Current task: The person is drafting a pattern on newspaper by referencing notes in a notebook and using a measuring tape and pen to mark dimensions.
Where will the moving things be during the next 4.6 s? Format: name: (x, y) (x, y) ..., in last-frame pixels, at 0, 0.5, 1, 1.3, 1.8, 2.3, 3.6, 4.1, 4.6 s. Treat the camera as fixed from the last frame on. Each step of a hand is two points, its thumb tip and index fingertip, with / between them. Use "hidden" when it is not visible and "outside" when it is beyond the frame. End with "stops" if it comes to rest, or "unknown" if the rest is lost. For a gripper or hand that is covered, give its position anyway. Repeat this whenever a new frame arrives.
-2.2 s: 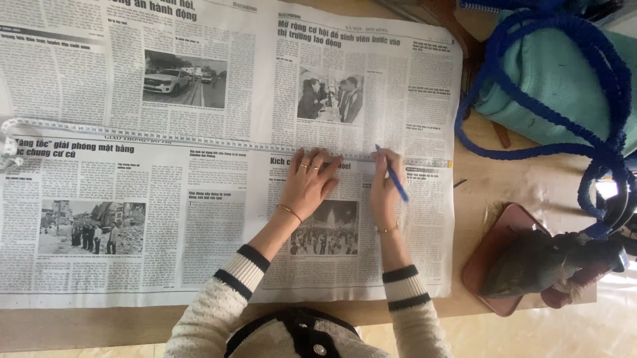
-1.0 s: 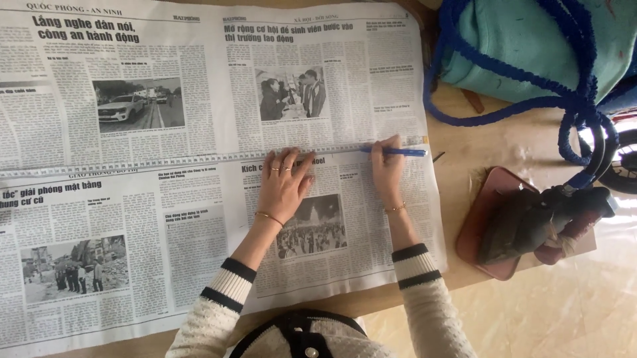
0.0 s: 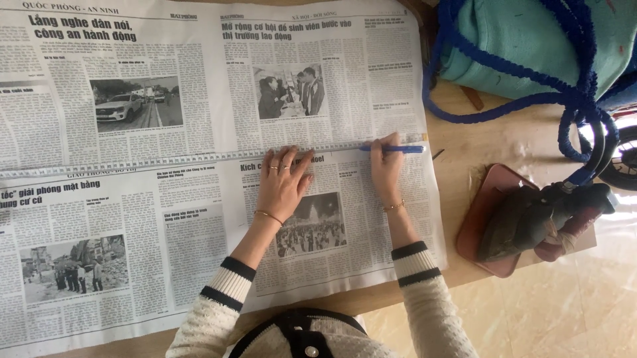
blue ballpoint pen: (394, 148) (393, 148) (394, 148) (393, 149) (418, 150) (432, 146) (445, 262) (426, 288) (422, 287)
white measuring tape: (194, 158) (193, 158) (192, 158) (191, 159) (191, 158) (198, 159) (197, 242) (215, 250) (217, 252)
left hand: (310, 175)/(312, 153) (310, 175)/(312, 152) (310, 175)/(311, 152) (310, 175)/(311, 152) (309, 174)/(311, 153) (308, 159)/(307, 153) (324, 275)/(318, 276) (328, 276)/(319, 279) (330, 276)/(321, 278)
right hand: (378, 139)/(378, 146) (378, 139)/(378, 145) (376, 139)/(375, 147) (378, 140)/(376, 149) (414, 135)/(416, 130) (428, 144)/(427, 137) (429, 257)/(436, 256) (415, 276)/(424, 273) (418, 276)/(421, 272)

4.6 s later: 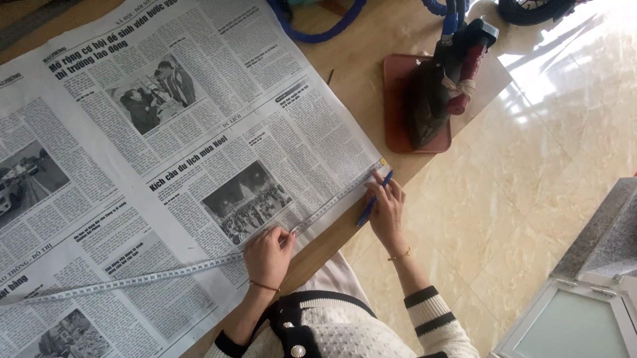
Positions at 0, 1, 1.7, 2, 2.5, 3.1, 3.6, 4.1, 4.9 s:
blue ballpoint pen: (374, 199) (367, 209) (376, 196) (378, 195) (367, 203) (364, 204) (362, 205) (362, 201) (322, 228)
white measuring tape: (169, 273) (165, 275) (167, 276) (166, 275) (167, 276) (167, 276) (166, 276) (167, 276) (134, 285)
right hand: (368, 192)/(366, 187) (351, 201)/(348, 199) (363, 186)/(360, 182) (365, 184)/(361, 182) (343, 197)/(348, 202) (343, 201)/(347, 205) (338, 203)/(343, 206) (340, 206)/(344, 206) (303, 227)/(301, 219)

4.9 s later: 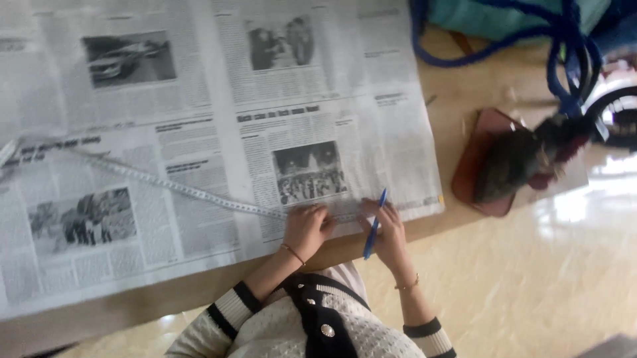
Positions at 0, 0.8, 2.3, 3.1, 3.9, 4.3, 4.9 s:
blue ballpoint pen: (375, 225) (284, 236) (324, 124) (330, 120) (323, 120) stops
white measuring tape: (189, 190) (86, 273) (159, 119) (142, 127) (115, 129) (123, 127) (116, 128)
left hand: (334, 222)/(326, 223) (32, 296)/(20, 292) (70, 136)/(58, 153) (16, 144)/(5, 150) outside outside outside
right hand: (357, 216)/(360, 207) (266, 233)/(280, 238) (324, 142)/(332, 106) (331, 128)/(343, 94) (320, 112)/(320, 115) (324, 118)/(320, 114) (320, 114)/(317, 116)

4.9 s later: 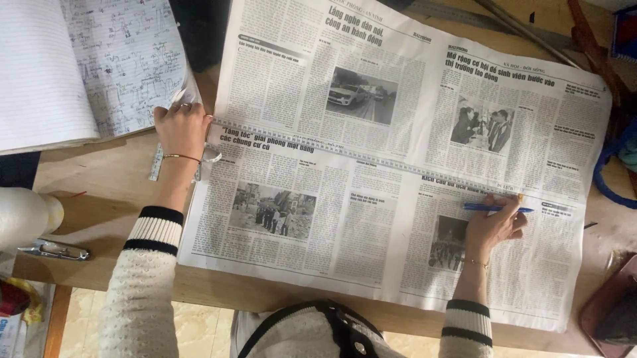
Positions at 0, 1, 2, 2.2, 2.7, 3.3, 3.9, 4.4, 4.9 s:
blue ballpoint pen: (496, 208) (495, 208) (496, 208) (495, 208) (495, 208) (497, 207) (437, 185) (412, 174) (408, 173)
left hand: (209, 119)/(198, 120) (208, 116)/(199, 122) (205, 118)/(206, 119) (206, 128)/(207, 128) (204, 145)/(211, 123) (212, 144)/(227, 122) (207, 148)/(225, 127) stops
right hand: (495, 201)/(496, 203) (495, 200)/(495, 206) (496, 201)/(497, 203) (495, 202)/(494, 205) (496, 199)/(496, 205) (492, 218)/(500, 195) (424, 170)/(418, 168) (394, 160)/(396, 170) (392, 160)/(394, 170)

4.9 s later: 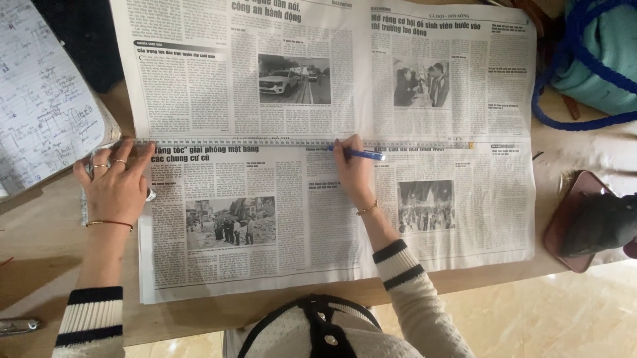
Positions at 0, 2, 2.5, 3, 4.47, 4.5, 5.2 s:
blue ballpoint pen: (357, 152) (479, 271) (461, 282) (463, 282) (367, 278) (367, 278) (389, 291)
white measuring tape: (274, 142) (302, 250) (313, 256) (299, 259) (279, 262) (279, 261) (284, 259)
right hand: (338, 142)/(343, 153) (476, 254)/(478, 253) (461, 268)/(466, 267) (466, 268)/(469, 268) (347, 267)/(353, 273) (346, 266)/(353, 273) (371, 279)/(372, 286)

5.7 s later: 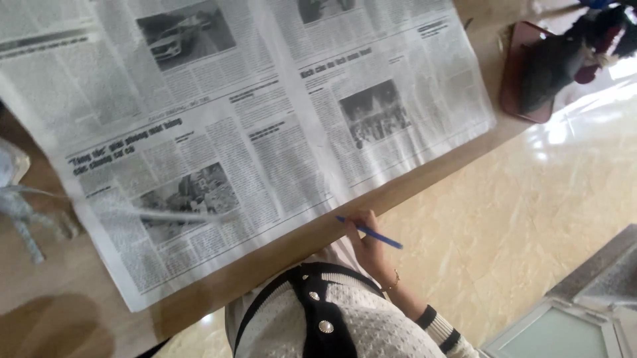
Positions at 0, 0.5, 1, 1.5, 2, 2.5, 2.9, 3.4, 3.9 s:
blue ballpoint pen: (371, 233) (372, 210) (405, 85) outside outside outside (445, 77) (434, 20) outside
white measuring tape: (139, 214) (81, 208) stops
newspaper sheet: (274, 85) (274, 85) (274, 85) (262, 84) (270, 89) (283, 80) (282, 121) (290, 92) (277, 100)
left hand: (71, 233)/(67, 224) (243, 185)/(227, 155) (344, 145)/(325, 113) (340, 143)/(323, 111) (345, 146)/(326, 117) (338, 148)/(320, 119) (337, 156)/(324, 179) (345, 142)/(326, 112) (341, 146)/(322, 116)
right hand: (342, 222)/(346, 216) (359, 196)/(352, 187) (400, 70)/(398, 56) outside outside outside (432, 72)/(435, 73) outside/(424, 9) outside

